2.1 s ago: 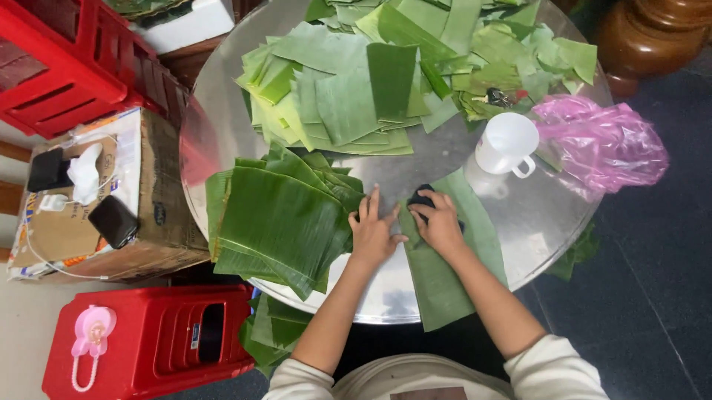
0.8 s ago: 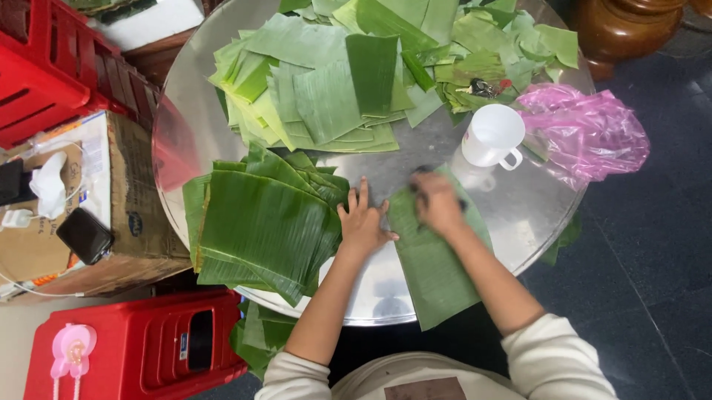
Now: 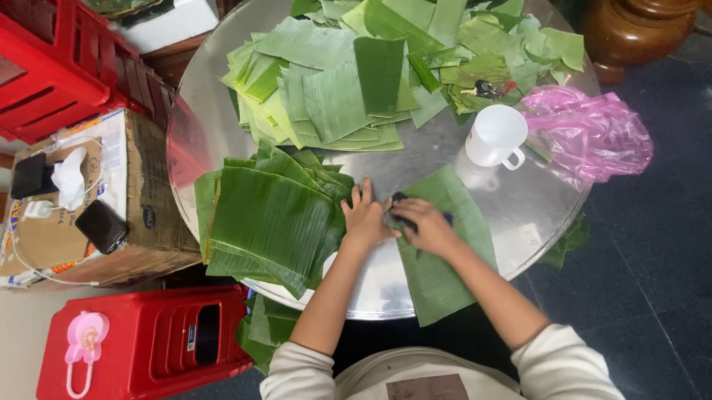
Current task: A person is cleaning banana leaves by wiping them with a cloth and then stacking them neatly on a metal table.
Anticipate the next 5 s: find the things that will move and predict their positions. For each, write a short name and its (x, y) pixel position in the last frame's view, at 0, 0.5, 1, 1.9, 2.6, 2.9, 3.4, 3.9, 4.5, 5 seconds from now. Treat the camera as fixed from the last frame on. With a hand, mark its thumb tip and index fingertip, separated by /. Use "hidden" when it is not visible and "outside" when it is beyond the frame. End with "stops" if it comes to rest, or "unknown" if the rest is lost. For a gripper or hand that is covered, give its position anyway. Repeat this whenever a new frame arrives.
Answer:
dark wiping cloth: (403, 216) (403, 231) (422, 227) (497, 218) (516, 240) (417, 210) (401, 232) (395, 285) (419, 222) (423, 263)
banana leaf piece: (447, 247) (436, 253) (437, 256) (440, 252) (422, 220) (420, 220) (419, 225) stops
left hand: (401, 236)/(390, 200) (381, 220)/(389, 202) (398, 255)/(388, 203) (404, 244)/(382, 214) (388, 173)/(385, 156) (385, 229)/(374, 188) (385, 231)/(395, 202) (396, 231)/(415, 217) (398, 263)/(392, 257) (406, 284)/(393, 263)
right hand: (406, 221)/(395, 207) (407, 248)/(390, 242) (414, 239)/(407, 228) (495, 214)/(492, 202) (507, 241)/(518, 223) (414, 222)/(410, 205) (402, 243)/(390, 235) (393, 297)/(385, 294) (417, 236)/(410, 223) (421, 275)/(410, 263)

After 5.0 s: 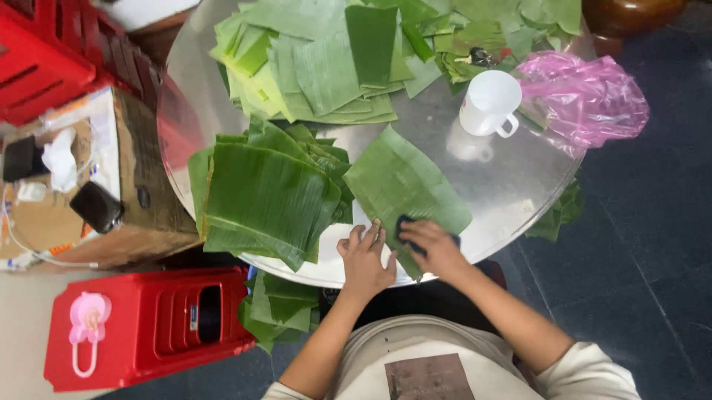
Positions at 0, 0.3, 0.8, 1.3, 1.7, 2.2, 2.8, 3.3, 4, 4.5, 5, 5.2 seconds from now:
dark wiping cloth: (413, 233) (438, 195) (438, 174) (410, 216) (403, 148) (539, 188) (563, 176) (372, 185) (428, 168) (460, 221) (501, 259) (514, 256)
banana leaf piece: (405, 198) (400, 198) (403, 202) (400, 197) (399, 200) (393, 185) (414, 203) (406, 199) (396, 201) (398, 204) (414, 205) (411, 204)
left hand: (396, 254)/(383, 234) (411, 271)/(381, 232) (415, 282)/(381, 235) (413, 279)/(383, 233) (411, 289)/(401, 247) (399, 249)/(410, 241) (344, 159)/(347, 157) (331, 191)/(333, 186) (336, 194)/(336, 184) (343, 193)/(336, 182) (362, 183)/(350, 167) (362, 176)/(356, 157)
right hand: (411, 245)/(400, 234) (427, 211)/(423, 200) (432, 182)/(428, 170) (415, 231)/(401, 222) (401, 155)/(393, 146) (566, 168)/(557, 148) (578, 156)/(582, 135) (348, 194)/(337, 181) (407, 184)/(400, 166) (437, 231)/(431, 214) (502, 254)/(501, 241) (510, 252)/(509, 240)

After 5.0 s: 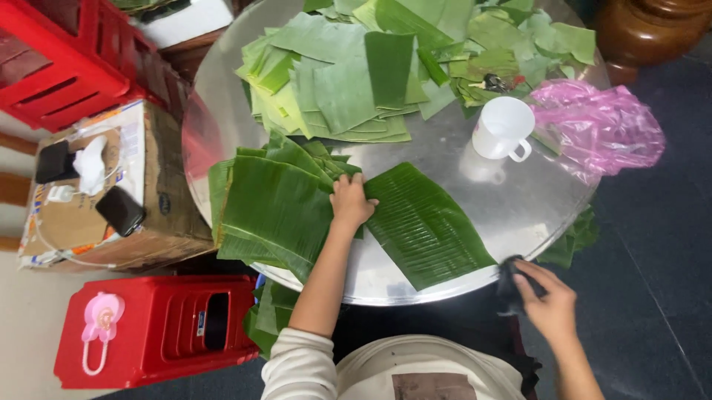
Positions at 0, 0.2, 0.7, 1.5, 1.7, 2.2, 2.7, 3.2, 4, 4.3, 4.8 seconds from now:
dark wiping cloth: (514, 283) (527, 281) (497, 259) (488, 271) (515, 275) (589, 283) (539, 268) (498, 260) (439, 248) (441, 219) (397, 199)
banana leaf piece: (426, 226) (423, 224) (303, 193) (294, 195) stops
banana leaf piece: (344, 97) (344, 97) (344, 97) (338, 58) (399, 62) (447, 210) (436, 220) (547, 287) (436, 253) (436, 227) (452, 228)
left hand: (375, 202)/(364, 186) (376, 195)/(370, 176) (259, 174)/(230, 156) (307, 65)/(318, 52) (378, 88)/(404, 68) (395, 192)/(397, 176) (388, 208)/(403, 191) (458, 223)/(460, 213) (384, 200)/(387, 194) (382, 208)/(378, 206) (370, 211)/(374, 204)
right hand: (515, 278)/(514, 265) (523, 277)/(522, 265) (497, 257)/(496, 245) (488, 270)/(485, 256) (521, 267)/(520, 256) (605, 272)/(611, 256) (553, 255)/(558, 244) (626, 266)/(634, 250) (433, 251)/(429, 243) (435, 228)/(431, 222) (384, 203)/(379, 186)

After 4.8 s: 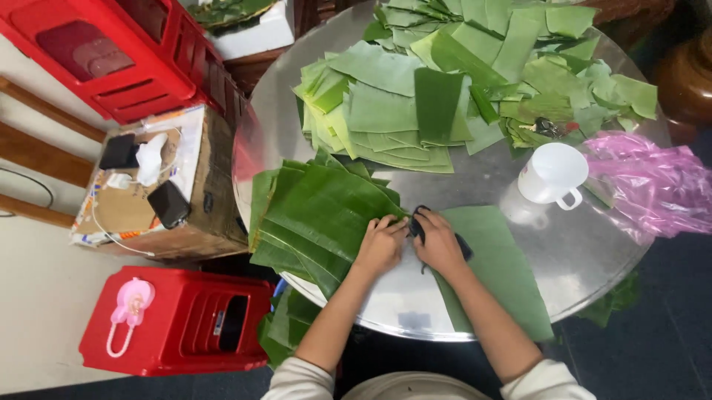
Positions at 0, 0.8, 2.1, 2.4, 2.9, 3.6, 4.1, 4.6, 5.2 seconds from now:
dark wiping cloth: (432, 232) (435, 244) (428, 241) (486, 232) (458, 247) (460, 224) (461, 214) (438, 239) (447, 273)
banana leaf piece: (487, 271) (488, 270) (489, 270) (470, 270) (479, 269) (479, 271) (480, 273) (482, 273) (482, 264)
left hand: (403, 240)/(407, 233) (406, 255)/(410, 228) (416, 249)/(409, 230) (426, 256)/(409, 230) (428, 257)/(410, 232) (426, 255)/(412, 228) (425, 254)/(413, 227) (424, 255)/(413, 227) (448, 305)/(431, 261)
right hand: (418, 234)/(414, 216) (424, 249)/(423, 240) (418, 239)/(412, 223) (479, 227)/(473, 210) (475, 213)/(474, 202) (459, 232)/(452, 218) (454, 221)/(449, 212) (449, 251)/(442, 240) (454, 286)/(447, 263)

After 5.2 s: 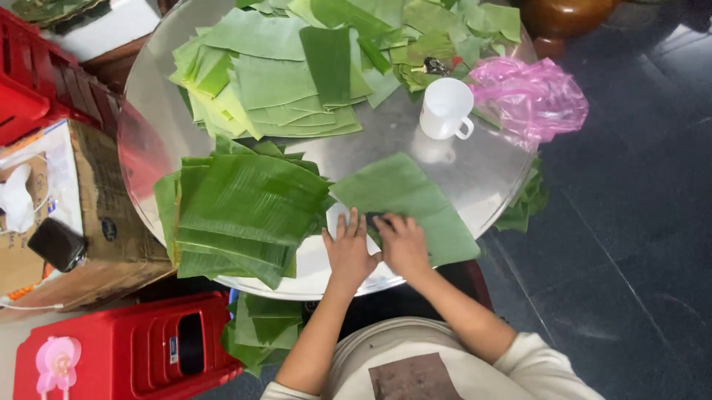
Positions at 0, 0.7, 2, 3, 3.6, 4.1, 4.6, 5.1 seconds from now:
dark wiping cloth: (380, 227) (465, 222) (488, 194) (383, 230) (396, 266) (437, 218) (457, 198) (455, 194)
banana leaf piece: (407, 209) (404, 214) (392, 211) (389, 200) (395, 203) (389, 205) (394, 207) (334, 185)
left hand: (386, 255)/(363, 220) (390, 257)/(375, 221) (332, 186)/(327, 181) (344, 208)/(336, 203) (355, 208)/(335, 182) (354, 209)/(338, 182) (360, 179)/(345, 170) (291, 182)/(283, 164)
right hand: (389, 236)/(378, 218) (467, 236)/(459, 217) (485, 197)/(485, 184) (387, 236)/(372, 227) (404, 270)/(387, 257) (442, 234)/(426, 223) (460, 204)/(456, 194) (461, 204)/(456, 194)

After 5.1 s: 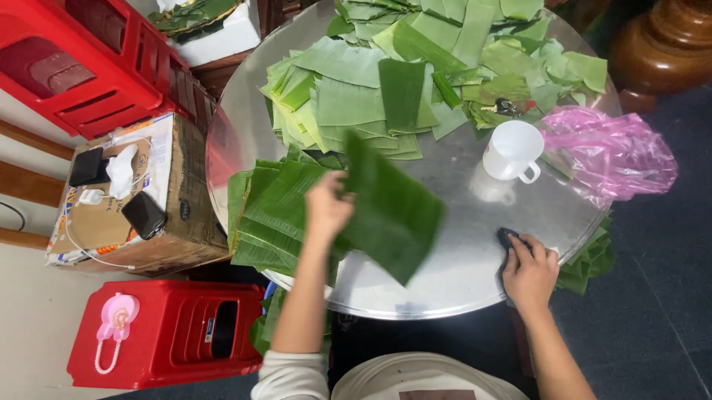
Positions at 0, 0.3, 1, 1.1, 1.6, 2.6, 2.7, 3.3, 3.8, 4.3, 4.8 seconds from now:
dark wiping cloth: (510, 239) (507, 237) (509, 240) (510, 240) (567, 254) (399, 213) (397, 215) (410, 258) (413, 259) (460, 177) (463, 176)
banana leaf piece: (388, 209) (294, 205) stops
pale banana leaf pieces: (349, 104) (349, 104) (356, 101) (357, 94) (439, 232) (447, 227) (446, 229) (440, 235) (438, 236) (434, 247) (431, 250)
left hand: (348, 199)/(343, 180) (274, 201)/(242, 175) (374, 137)/(375, 133) (368, 122)/(369, 119) (423, 276)/(427, 274) (392, 253)/(368, 201) (393, 252)/(372, 202) (374, 236)/(374, 208) (395, 264)/(379, 221) (396, 273)/(381, 229) (394, 273)/(380, 229)
right hand: (514, 251)/(510, 239) (512, 248)/(509, 236) (513, 253)/(509, 240) (514, 253)/(510, 240) (567, 256)/(571, 247) (395, 224)/(384, 224) (394, 223)/(386, 226) (411, 271)/(402, 272) (420, 268)/(409, 270) (458, 200)/(450, 182) (456, 198)/(449, 181)

